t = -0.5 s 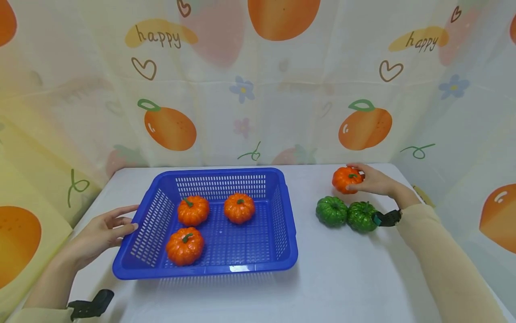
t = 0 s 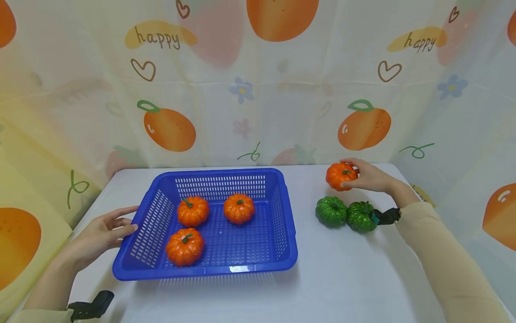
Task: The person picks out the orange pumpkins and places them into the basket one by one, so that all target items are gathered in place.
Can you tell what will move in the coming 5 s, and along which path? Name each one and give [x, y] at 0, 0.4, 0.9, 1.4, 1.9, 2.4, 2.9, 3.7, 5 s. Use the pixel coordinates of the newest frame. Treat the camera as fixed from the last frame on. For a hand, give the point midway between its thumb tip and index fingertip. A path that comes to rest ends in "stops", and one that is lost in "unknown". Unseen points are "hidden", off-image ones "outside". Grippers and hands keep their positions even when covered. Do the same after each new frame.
orange pumpkin: [341, 177] [334, 175] [326, 175] [317, 176] [307, 178] [297, 179] [285, 182] [269, 191] [243, 212]
right hand: [335, 173] [328, 172] [320, 172] [310, 173] [301, 174] [290, 177] [278, 180] [262, 189] [236, 211]

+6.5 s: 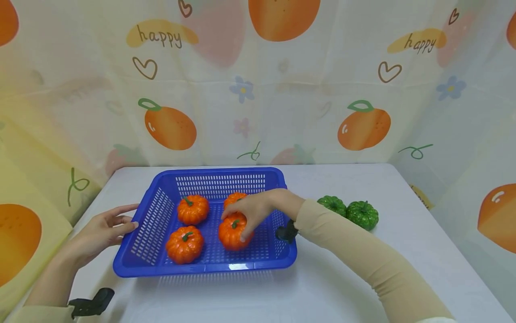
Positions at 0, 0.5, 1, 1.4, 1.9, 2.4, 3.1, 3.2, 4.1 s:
right hand: [226, 229] [225, 236] [225, 239] [225, 238] [225, 239] [225, 238] [223, 228] [224, 226] [255, 208]

